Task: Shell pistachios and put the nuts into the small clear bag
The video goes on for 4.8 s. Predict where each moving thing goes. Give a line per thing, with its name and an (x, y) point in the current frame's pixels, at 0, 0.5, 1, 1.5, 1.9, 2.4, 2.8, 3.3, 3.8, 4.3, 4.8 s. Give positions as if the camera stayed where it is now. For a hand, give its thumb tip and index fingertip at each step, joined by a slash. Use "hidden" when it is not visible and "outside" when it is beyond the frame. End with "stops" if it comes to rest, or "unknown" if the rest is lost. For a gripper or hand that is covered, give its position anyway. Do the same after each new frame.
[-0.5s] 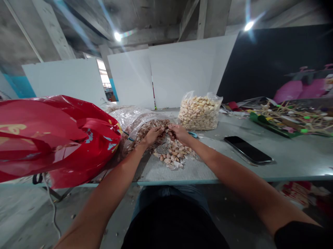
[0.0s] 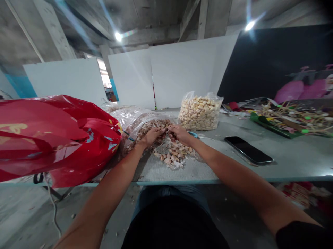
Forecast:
left hand: (166, 130)/(165, 134) (164, 129)/(165, 130) (167, 131)/(165, 127) (167, 131)/(166, 127) (166, 130)/(165, 127) (167, 132)/(167, 131) (167, 133)/(167, 131) (166, 131)/(165, 129) stops

